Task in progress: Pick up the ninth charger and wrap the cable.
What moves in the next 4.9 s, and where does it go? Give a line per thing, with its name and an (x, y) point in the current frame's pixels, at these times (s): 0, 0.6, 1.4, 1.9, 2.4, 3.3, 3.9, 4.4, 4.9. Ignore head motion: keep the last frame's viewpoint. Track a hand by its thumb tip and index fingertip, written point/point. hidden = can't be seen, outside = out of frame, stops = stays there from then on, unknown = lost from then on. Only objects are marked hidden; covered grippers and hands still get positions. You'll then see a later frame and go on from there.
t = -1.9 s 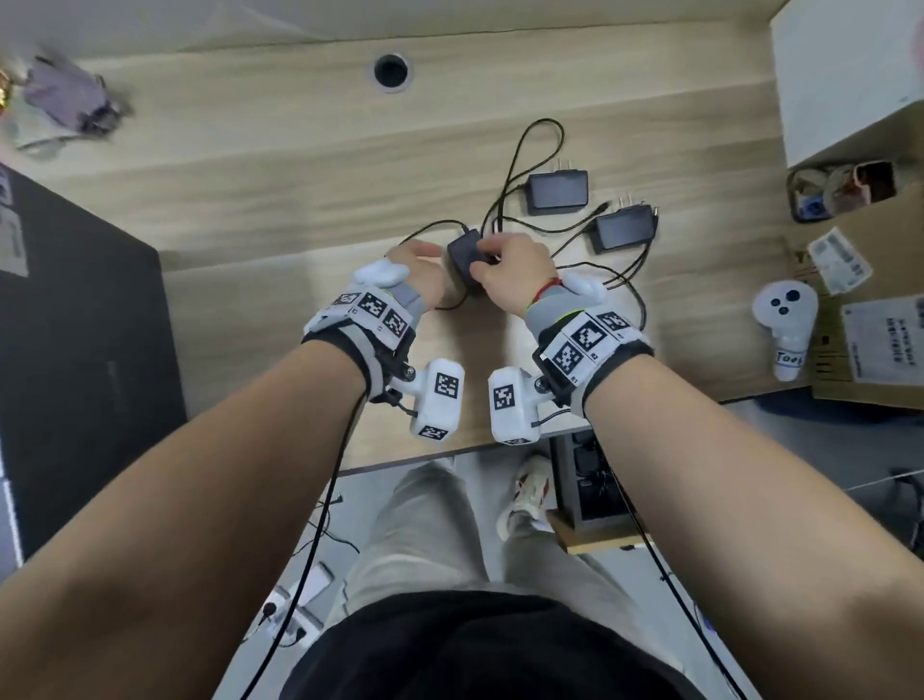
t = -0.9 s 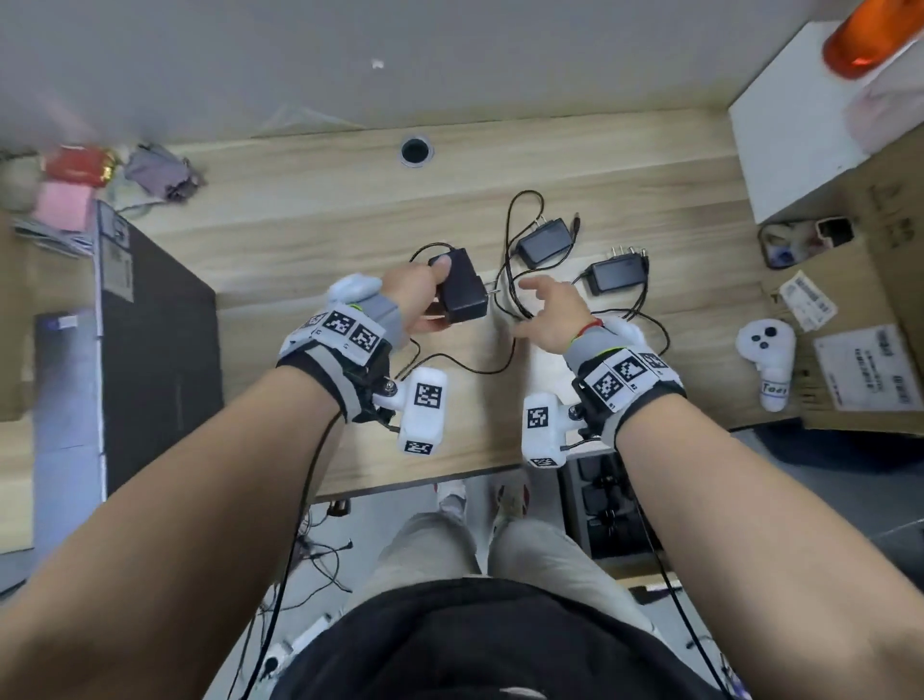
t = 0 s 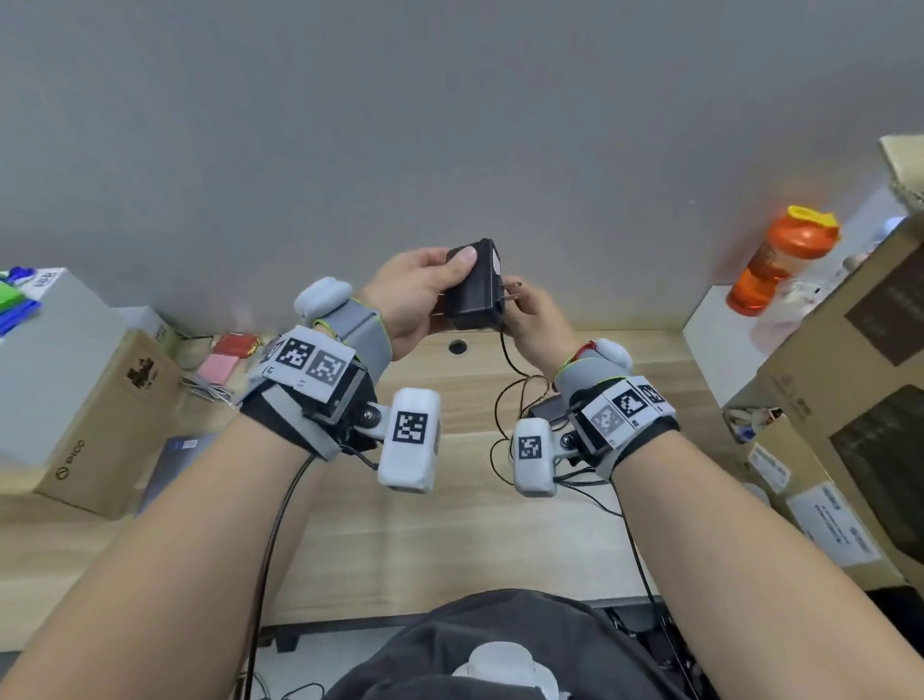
black charger with cable: (474, 284) (447, 271) (426, 275) (417, 286) (437, 320) (415, 270) (443, 294) (461, 290) (462, 261)
left hand: (473, 256)/(480, 267) (451, 262)/(438, 269) (429, 266)/(425, 271) (443, 266)/(425, 274) (467, 322)/(439, 314) (439, 255)/(408, 265) (468, 296)/(438, 288) (484, 293)/(458, 281) (488, 250)/(462, 254)
right hand: (490, 296)/(479, 305) (479, 288)/(471, 290) (481, 268)/(470, 289) (450, 301)/(452, 312) (461, 271)/(474, 283) (447, 306)/(441, 323) (471, 255)/(483, 266) (487, 233)/(497, 251) (484, 265)/(485, 294)

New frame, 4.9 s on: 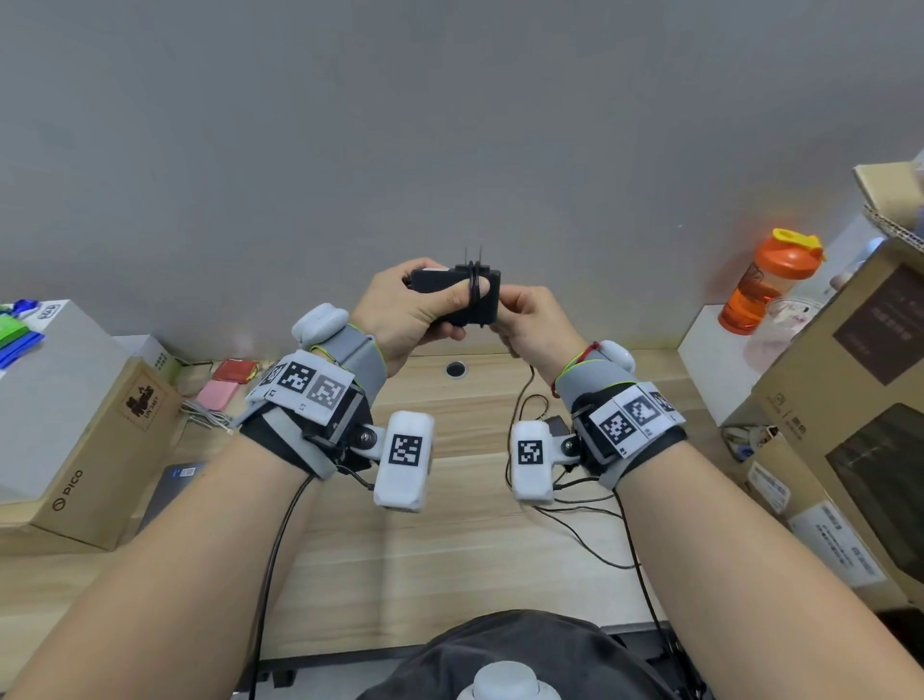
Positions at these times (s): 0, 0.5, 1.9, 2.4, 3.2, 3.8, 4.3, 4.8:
black charger with cable: (456, 293) (421, 294) (420, 282) (430, 322) (441, 274) (419, 288) (427, 295) (431, 279)
left hand: (481, 284)/(456, 287) (448, 286)/(417, 290) (444, 268)/(414, 278) (450, 329)/(423, 317) (464, 258)/(439, 264) (446, 282)/(410, 284) (464, 291)/(444, 276) (434, 272)/(440, 271)
right hand: (478, 296)/(480, 323) (447, 313)/(446, 328) (445, 321)/(438, 343) (466, 277)/(473, 296) (467, 302)/(462, 337) (452, 313)/(460, 334) (464, 280)/(456, 281) (456, 288)/(456, 318)

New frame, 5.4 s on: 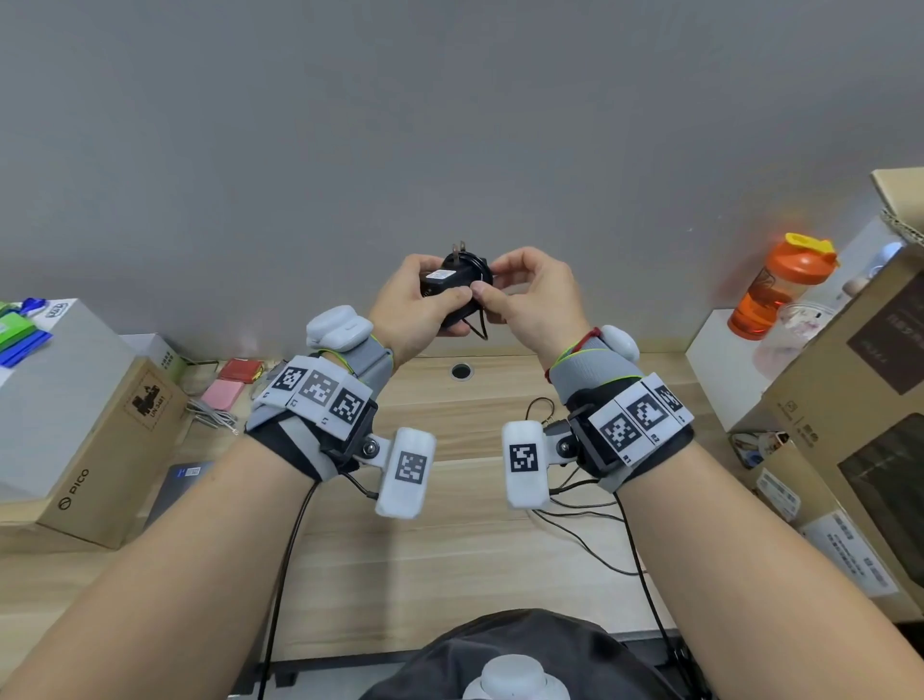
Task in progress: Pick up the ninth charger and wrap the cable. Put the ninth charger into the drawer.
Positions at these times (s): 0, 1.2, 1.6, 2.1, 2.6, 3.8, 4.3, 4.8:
black charger with cable: (456, 283) (452, 294) (458, 300) (468, 315) (478, 331) (608, 476) (688, 560) (753, 687)
left hand: (463, 288)/(447, 269) (463, 306)/(443, 287) (467, 298)/(452, 289) (480, 287)/(474, 307) (493, 310)/(485, 321) (604, 444)/(610, 469) (675, 581)/(666, 555) outside/(716, 667)
right hand: (472, 288)/(492, 281) (463, 304)/(482, 282) (481, 294)/(489, 274) (511, 266)/(517, 271) (506, 272)/(511, 285) (607, 466)/(605, 460) (692, 555)/(682, 548) (755, 686)/(743, 660)

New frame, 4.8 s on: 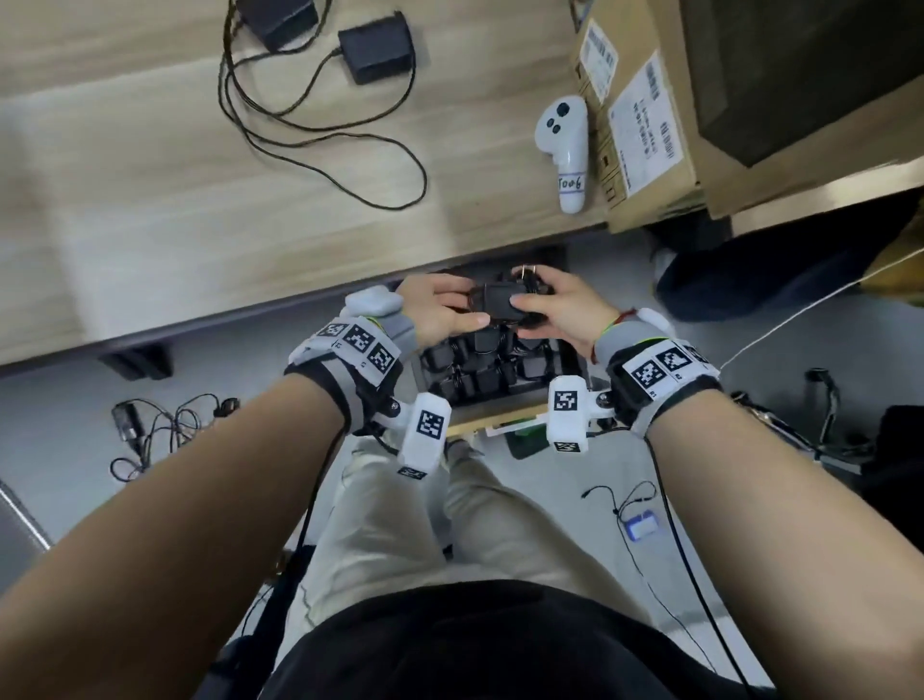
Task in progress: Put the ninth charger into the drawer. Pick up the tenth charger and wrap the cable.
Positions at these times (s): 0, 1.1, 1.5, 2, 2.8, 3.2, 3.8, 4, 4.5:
black charger with cable: (505, 300) (524, 299) (522, 296) (519, 297) hidden hidden hidden hidden hidden
black charger with cable: (375, 49) (375, 49) (375, 49) (375, 49) (375, 49) (364, 41) (258, 20) outside hidden
left hand: (485, 321)/(472, 289) (463, 351)/(404, 310) (465, 351)/(404, 309) (463, 325)/(447, 310) (271, 190)/(250, 161) (218, 191)/(195, 143) (121, 68)/(113, 61) outside unknown
right hand: (508, 299)/(507, 278) (538, 296)/(544, 276) (525, 307)/(520, 280) (510, 307)/(511, 287) (356, 139)/(357, 105) (335, 73)/(345, 20) (227, 58)/outside outside outside

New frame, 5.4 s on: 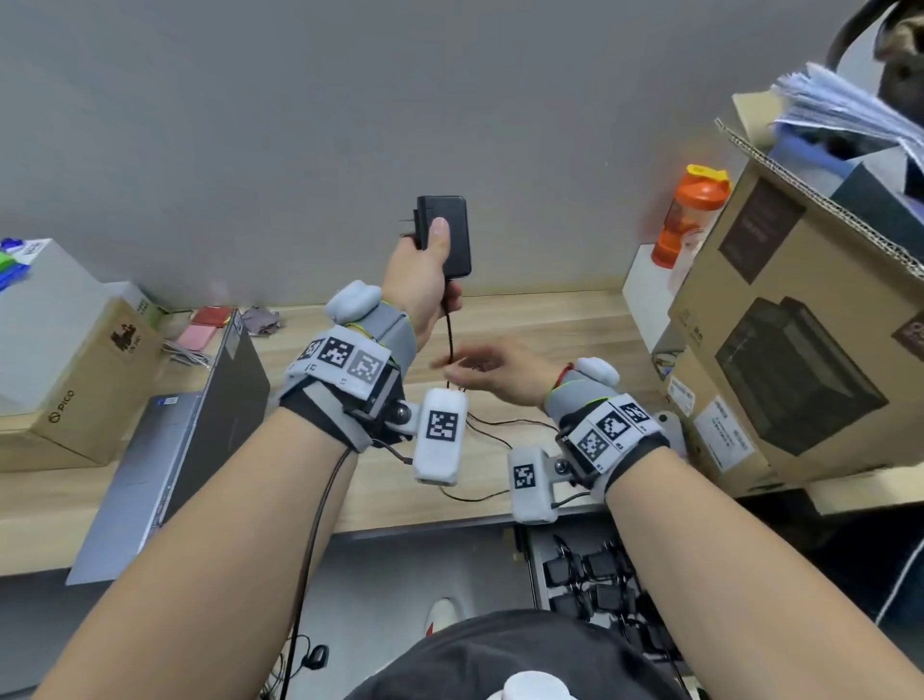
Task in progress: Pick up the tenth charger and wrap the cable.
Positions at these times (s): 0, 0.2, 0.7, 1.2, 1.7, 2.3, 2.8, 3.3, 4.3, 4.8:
black charger with cable: (443, 237) (433, 230) (350, 210) (393, 224) (429, 266) (441, 271) (423, 271) (449, 289) (417, 259) (407, 245)
left hand: (437, 222)/(448, 243) (425, 212)/(434, 240) (341, 193)/(353, 218) (386, 206)/(391, 232) (432, 255)/(428, 268) (454, 243)/(446, 260) (450, 265)/(425, 264) (472, 293)/(452, 280) (447, 258)/(417, 256) (444, 248)/(406, 244)
right hand: (443, 376)/(438, 374) (452, 352)/(459, 384) (529, 397)/(545, 433) (475, 365)/(475, 362) (443, 302)/(449, 330) (464, 251)/(467, 279) (462, 281)/(473, 295) (459, 238)/(469, 252) (425, 264)/(432, 283) (436, 295)/(436, 312)

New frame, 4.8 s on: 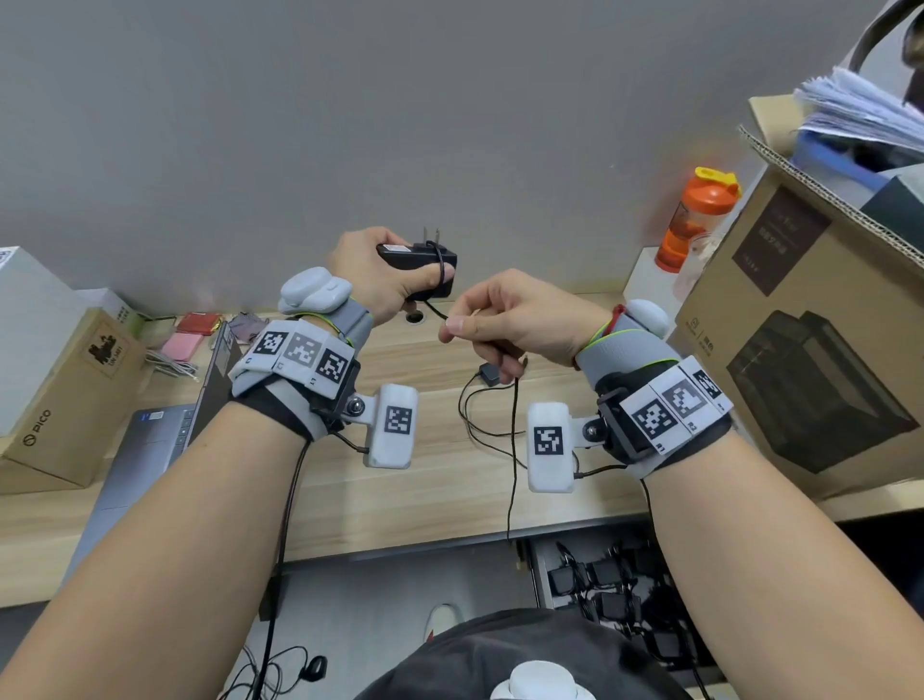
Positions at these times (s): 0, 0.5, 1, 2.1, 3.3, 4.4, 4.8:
black charger with cable: (419, 267) (457, 316) (465, 317) (458, 291) (436, 279) (465, 239) (437, 259)
left hand: (457, 268)/(415, 262) (485, 322)/(451, 308) (494, 322)/(462, 310) (489, 294)/(455, 284) (468, 277)/(433, 270) (498, 219)/(466, 232) (462, 246)/(432, 256)
right hand: (451, 321)/(451, 339) (476, 268)/(489, 284) (507, 245)/(513, 258) (483, 257)/(485, 275) (461, 286)/(465, 301) (490, 264)/(486, 296) (469, 296)/(483, 326)

